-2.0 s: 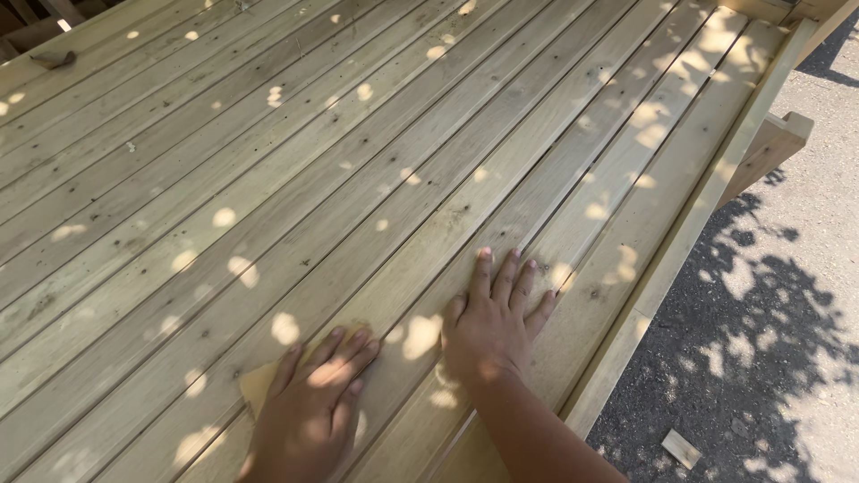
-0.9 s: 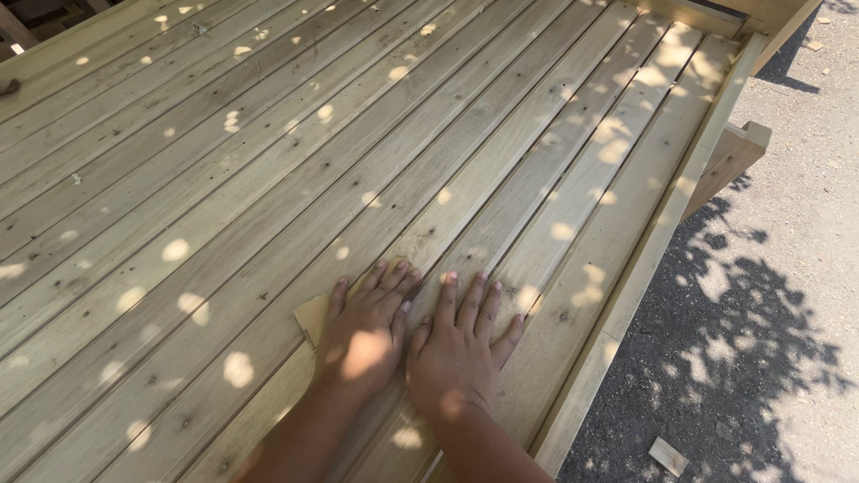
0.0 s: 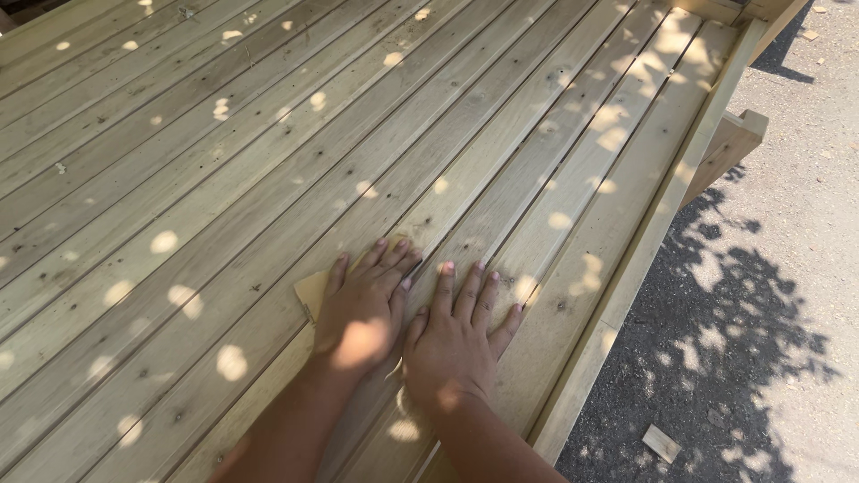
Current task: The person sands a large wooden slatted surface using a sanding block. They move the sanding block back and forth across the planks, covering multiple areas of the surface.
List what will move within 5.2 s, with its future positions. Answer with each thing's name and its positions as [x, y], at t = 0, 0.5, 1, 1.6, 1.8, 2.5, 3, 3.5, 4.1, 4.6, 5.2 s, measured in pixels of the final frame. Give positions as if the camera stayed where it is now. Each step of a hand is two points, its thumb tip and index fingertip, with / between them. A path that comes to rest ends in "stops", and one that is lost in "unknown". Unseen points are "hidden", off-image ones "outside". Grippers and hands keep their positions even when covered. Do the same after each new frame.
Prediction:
folded yellow-backed sandpaper: [349, 279] [348, 277] [361, 271] [329, 305] [196, 479] [263, 330] [384, 204] [241, 380] [262, 349] [375, 225] [283, 313]
left hand: [405, 281]/[417, 250] [405, 283]/[417, 250] [416, 277]/[428, 246] [385, 319]/[403, 286] [274, 462]/[290, 418] [321, 327]/[337, 295] [430, 206]/[437, 180] [303, 384]/[323, 339] [320, 360]/[336, 326] [420, 233]/[434, 211] [338, 325]/[355, 294]

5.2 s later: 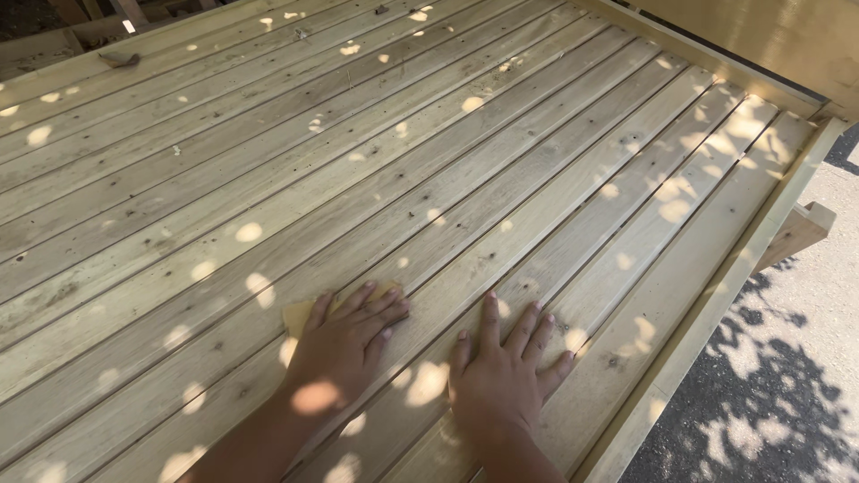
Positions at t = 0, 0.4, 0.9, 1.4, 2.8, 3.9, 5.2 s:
folded yellow-backed sandpaper: [336, 311] [404, 263] [401, 252] [260, 376] [319, 269] [303, 261] [281, 260]
left hand: [383, 333]/[402, 307] [450, 283]/[465, 263] [445, 268]/[460, 249] [311, 395]/[332, 364] [218, 388]/[166, 383] [231, 378]/[172, 368] [237, 381]/[173, 373]
right hand: [466, 335]/[496, 291] [469, 336]/[499, 290] [470, 340]/[499, 295] [475, 329]/[503, 289] [313, 319]/[289, 287] [285, 331]/[245, 300] [314, 270]/[281, 270]

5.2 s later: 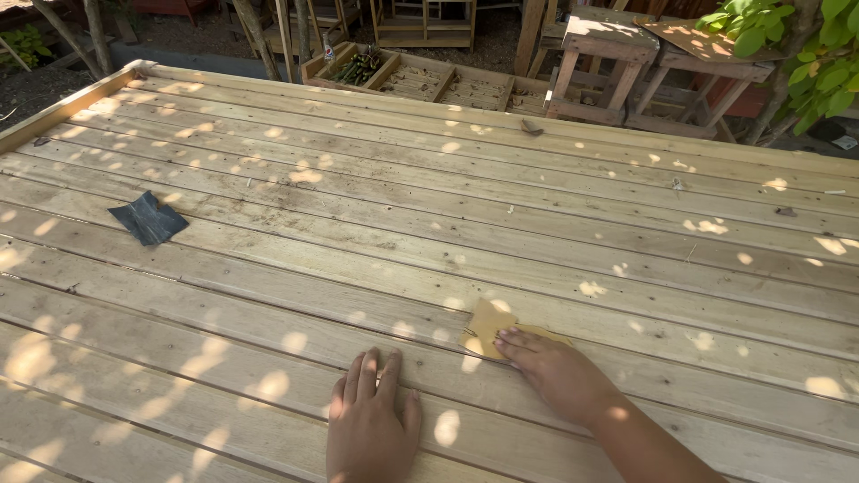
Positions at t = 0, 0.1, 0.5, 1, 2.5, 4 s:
folded yellow-backed sandpaper: [507, 337] [552, 343] [488, 323] [656, 352] [652, 346] [587, 374]
right hand: [521, 368]/[500, 342] [570, 377]/[541, 348] [493, 351]/[487, 329] [669, 380]/[666, 357] [654, 371]/[651, 352] [599, 405]/[573, 380]

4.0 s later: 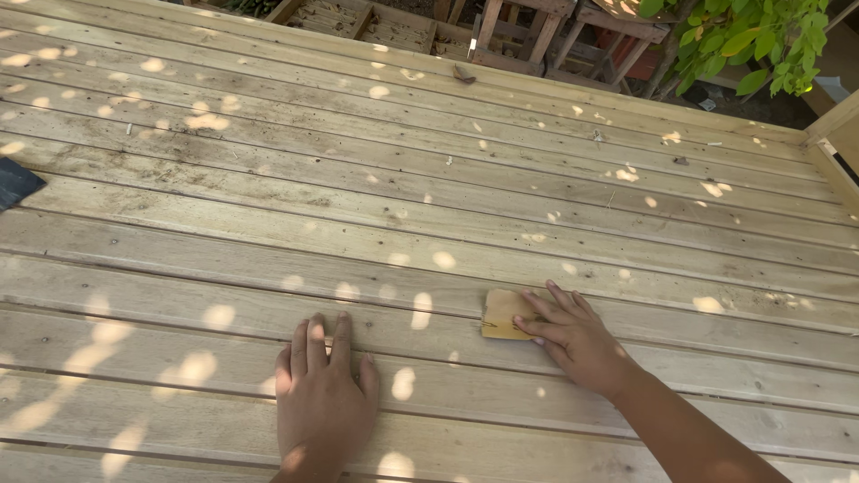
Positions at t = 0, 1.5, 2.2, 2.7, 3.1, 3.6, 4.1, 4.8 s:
folded yellow-backed sandpaper: [521, 315] [621, 344] [587, 358] [359, 331] [572, 366] [426, 319] [511, 315] [383, 356]
left hand: [364, 357]/[339, 311] [312, 393]/[298, 339] stops
right hand: [531, 342]/[508, 323] [614, 366]/[605, 335] [588, 386]/[563, 357] [377, 363]/[353, 343] [577, 395]/[549, 359] [433, 349]/[413, 331] [506, 340]/[500, 313] [378, 384]/[367, 355]

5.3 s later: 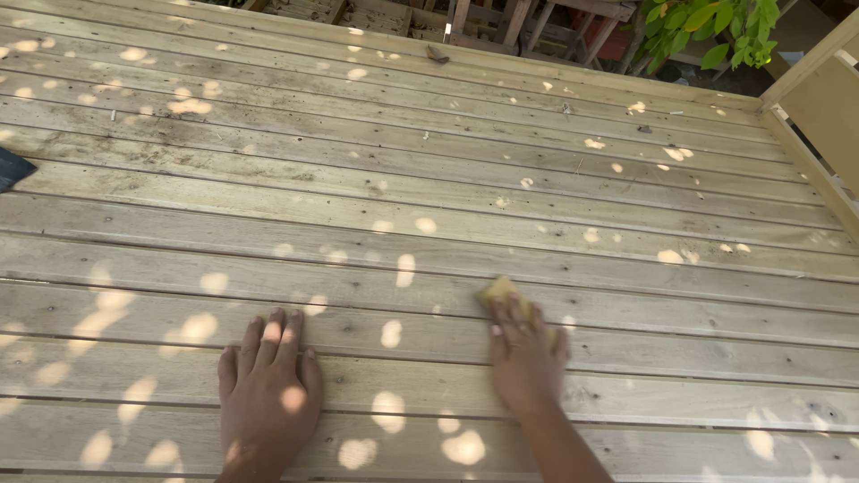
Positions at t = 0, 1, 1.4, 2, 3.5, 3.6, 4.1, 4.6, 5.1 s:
folded yellow-backed sandpaper: [506, 301] [335, 372] [532, 298] [459, 262] [230, 228] [301, 235] [344, 239] [469, 251] [201, 220]
left hand: [306, 357]/[291, 313] [218, 366]/[203, 327] [148, 313]/[127, 270] [135, 297]/[136, 255] [117, 301]/[118, 257] [116, 301]/[116, 256] [107, 298]/[104, 257] [96, 296]/[94, 249] [120, 294]/[120, 249]
right hand: [497, 328]/[497, 295] [342, 405]/[324, 369] [517, 314]/[532, 289] [450, 273]/[470, 248] [208, 242]/[201, 235] [278, 244]/[276, 234] [325, 251]/[318, 240] [455, 256]/[455, 247] [186, 242]/[176, 230]

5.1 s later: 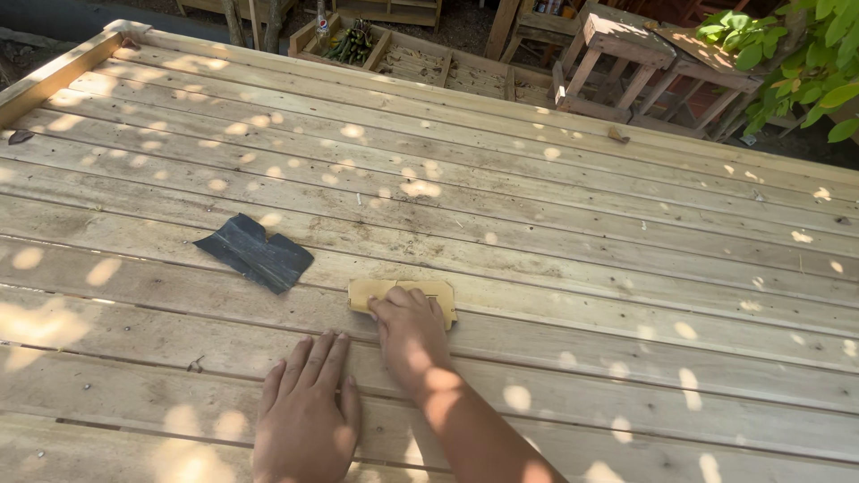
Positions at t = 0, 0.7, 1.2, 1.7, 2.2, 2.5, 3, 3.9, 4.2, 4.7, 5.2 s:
folded yellow-backed sandpaper: [401, 298] [479, 347] [633, 371] [405, 337] [542, 361] [420, 340] [561, 363] [639, 359] [401, 323] [645, 363] [430, 363]
left hand: [347, 382]/[339, 330] [352, 375]/[342, 329] [343, 375]/[334, 329] [339, 376]/[329, 328] [339, 374]/[328, 328] [334, 375]/[325, 329] [337, 372]/[328, 327] [336, 372]/[325, 327] [334, 374]/[325, 329] [332, 368]/[322, 322] [339, 375]/[329, 326]
right hand: [387, 321]/[376, 307] [466, 364]/[452, 350] [616, 373]/[610, 360] [391, 361]/[383, 339] [521, 364]/[511, 362] [420, 361]/[412, 337] [545, 370]/[537, 361] [611, 359]/[608, 329] [383, 358]/[371, 323] [615, 364]/[616, 337] [415, 406]/[401, 361]

